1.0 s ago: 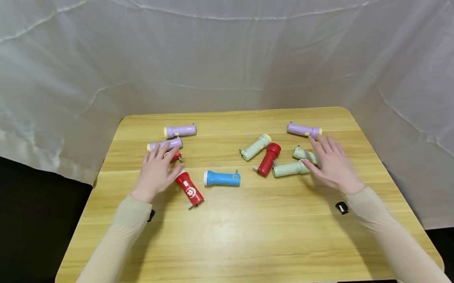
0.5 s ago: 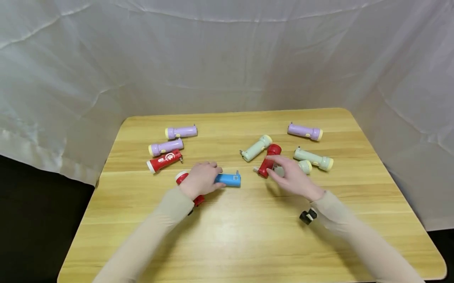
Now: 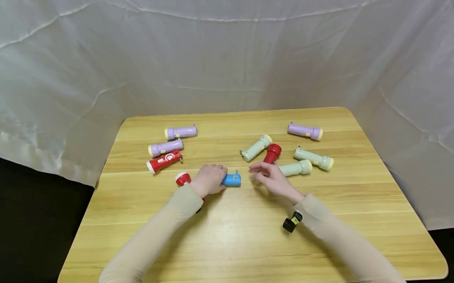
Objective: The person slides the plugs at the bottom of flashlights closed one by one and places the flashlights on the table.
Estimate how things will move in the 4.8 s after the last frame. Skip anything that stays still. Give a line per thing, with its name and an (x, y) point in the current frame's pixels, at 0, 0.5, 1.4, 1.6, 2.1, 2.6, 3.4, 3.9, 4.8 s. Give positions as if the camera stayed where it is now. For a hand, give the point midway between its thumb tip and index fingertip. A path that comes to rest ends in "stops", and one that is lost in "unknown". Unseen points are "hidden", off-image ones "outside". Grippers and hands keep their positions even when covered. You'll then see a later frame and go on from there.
blue flashlight: (224, 180) (223, 172) (231, 170) stops
left hand: (227, 182) (227, 173) (237, 169) (237, 170) (234, 172) (233, 168) stops
right hand: (253, 171) (254, 168) (251, 160) (250, 159) (247, 159) (244, 160) (245, 158) (246, 159) (243, 156)

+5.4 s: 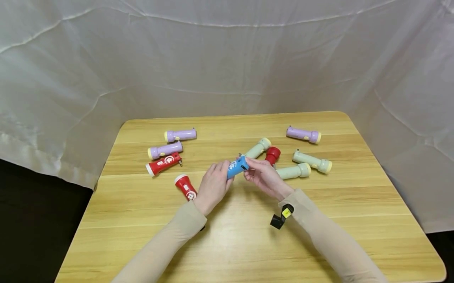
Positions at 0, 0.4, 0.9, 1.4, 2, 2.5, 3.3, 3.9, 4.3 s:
blue flashlight: (232, 170) (232, 170) (234, 171) (235, 174) (237, 176) (238, 177) (234, 172) (222, 146) (215, 141)
left hand: (233, 170) (234, 170) (238, 172) (241, 175) (241, 179) (239, 181) (237, 176) (224, 150) (216, 145)
right hand: (242, 157) (242, 157) (247, 160) (249, 161) (250, 162) (248, 160) (246, 152) (256, 151) (256, 154)

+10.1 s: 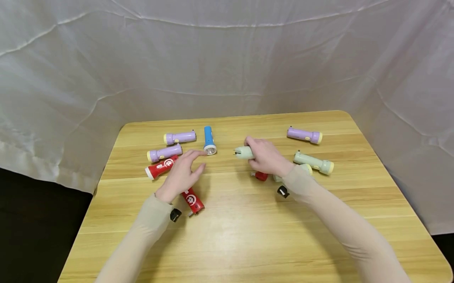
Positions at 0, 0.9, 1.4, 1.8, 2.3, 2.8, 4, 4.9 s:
pale green flashlight: (254, 153) (265, 163) (264, 167) (264, 167) (263, 166) (263, 167) (259, 167) (259, 168)
left hand: (207, 159) (217, 161) (229, 158) (240, 161) (244, 162) (247, 164) stops
right hand: (249, 153) (258, 163) (259, 167) (257, 168) (256, 167) (255, 167) stops

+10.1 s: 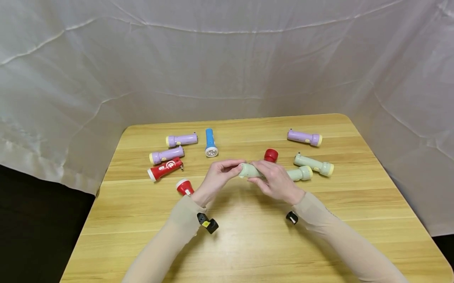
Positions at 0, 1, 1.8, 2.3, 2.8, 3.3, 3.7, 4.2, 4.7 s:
pale green flashlight: (258, 172) (252, 172) (246, 168) (238, 152) (237, 139) (232, 140) (228, 140) stops
left hand: (245, 164) (241, 160) (224, 159) (207, 166) (200, 170) (197, 173) stops
right hand: (249, 173) (245, 172) (240, 163) (237, 150) (237, 139) (234, 137) (229, 137) (228, 143) (230, 143)

